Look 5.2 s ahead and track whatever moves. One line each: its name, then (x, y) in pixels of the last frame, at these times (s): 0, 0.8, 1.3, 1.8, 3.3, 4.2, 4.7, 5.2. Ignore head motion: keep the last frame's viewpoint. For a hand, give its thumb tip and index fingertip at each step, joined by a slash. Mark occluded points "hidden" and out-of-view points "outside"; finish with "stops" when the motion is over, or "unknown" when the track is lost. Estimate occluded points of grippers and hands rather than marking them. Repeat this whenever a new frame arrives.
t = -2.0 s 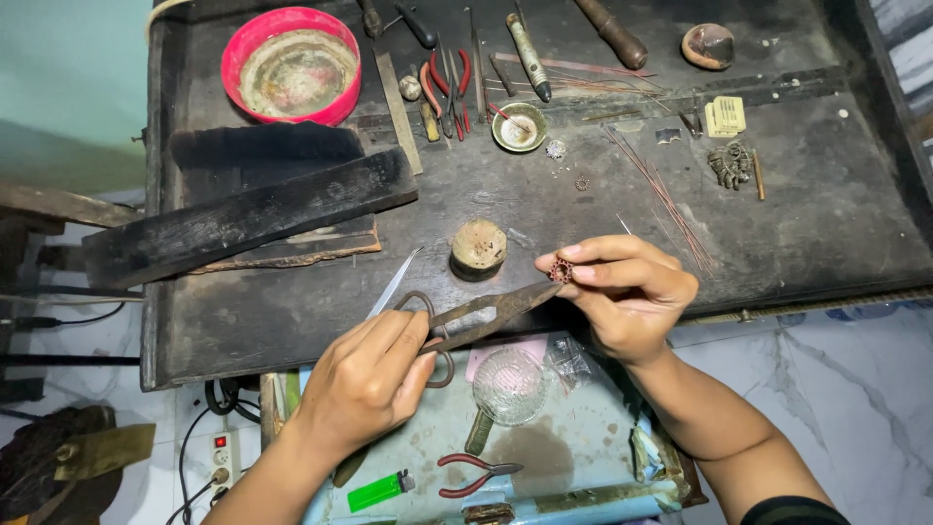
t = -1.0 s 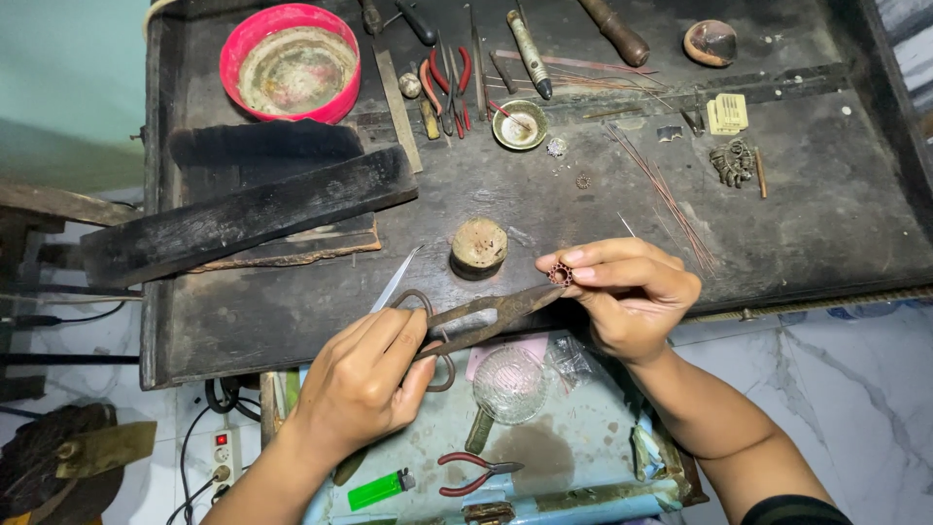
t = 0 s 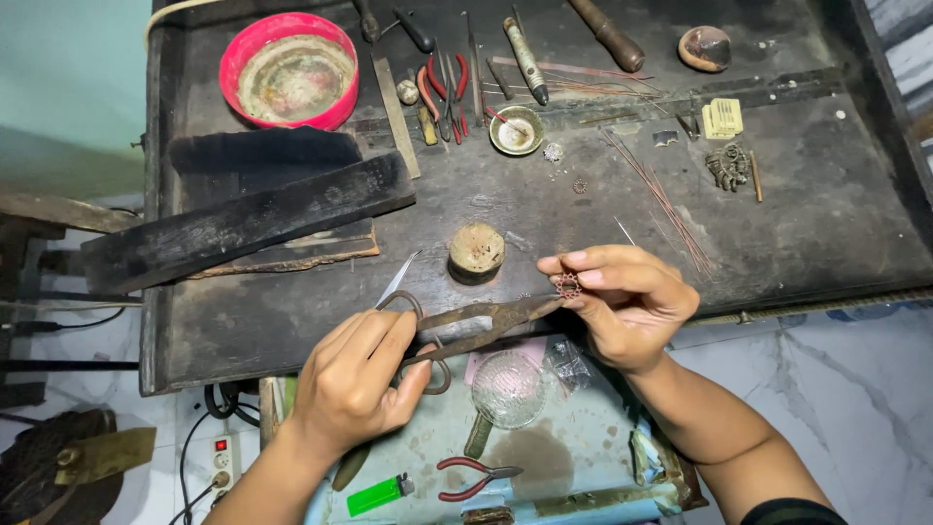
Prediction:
small copper filigree ornament: (569, 286) (564, 285) (560, 284) (559, 282) (553, 274) stops

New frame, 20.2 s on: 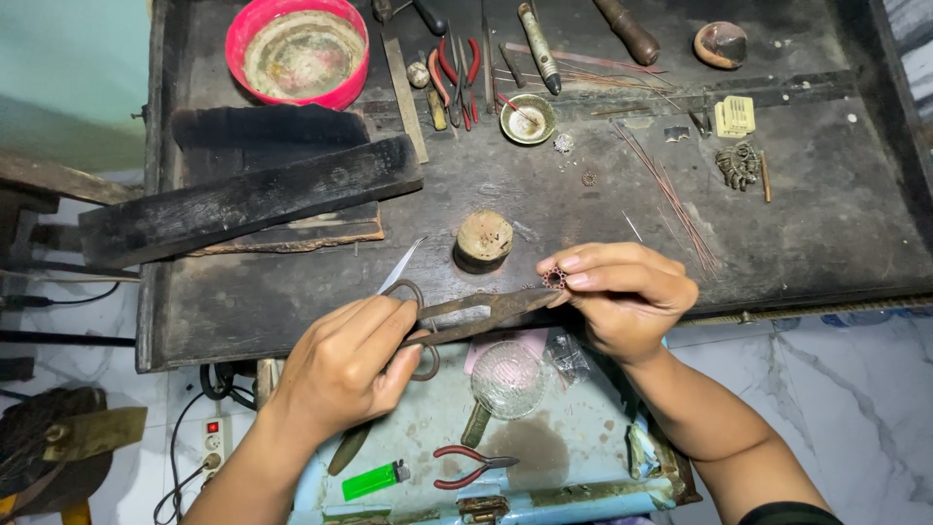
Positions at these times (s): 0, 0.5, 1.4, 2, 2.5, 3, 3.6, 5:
rusty metal shears: (466, 312) (441, 284) (462, 297) (460, 295) (462, 297) (462, 296) (463, 296) (437, 444)
small copper filigree ornament: (554, 279) (567, 279) (558, 277) (556, 278) (557, 280) (558, 279) (567, 277) (591, 213)
left hand: (414, 345)/(417, 311) (420, 315)/(401, 288) (420, 326)/(413, 290) (414, 323)/(412, 286) (425, 320)/(414, 291) (426, 320)/(417, 295) (425, 315)/(413, 291) (395, 459)/(391, 443)
right hand: (555, 283)/(575, 286) (568, 287)/(607, 272) (569, 281)/(566, 264) (569, 281)/(567, 266) (573, 279)/(561, 271) (559, 290)/(562, 267) (582, 283)/(553, 262) (590, 229)/(603, 198)

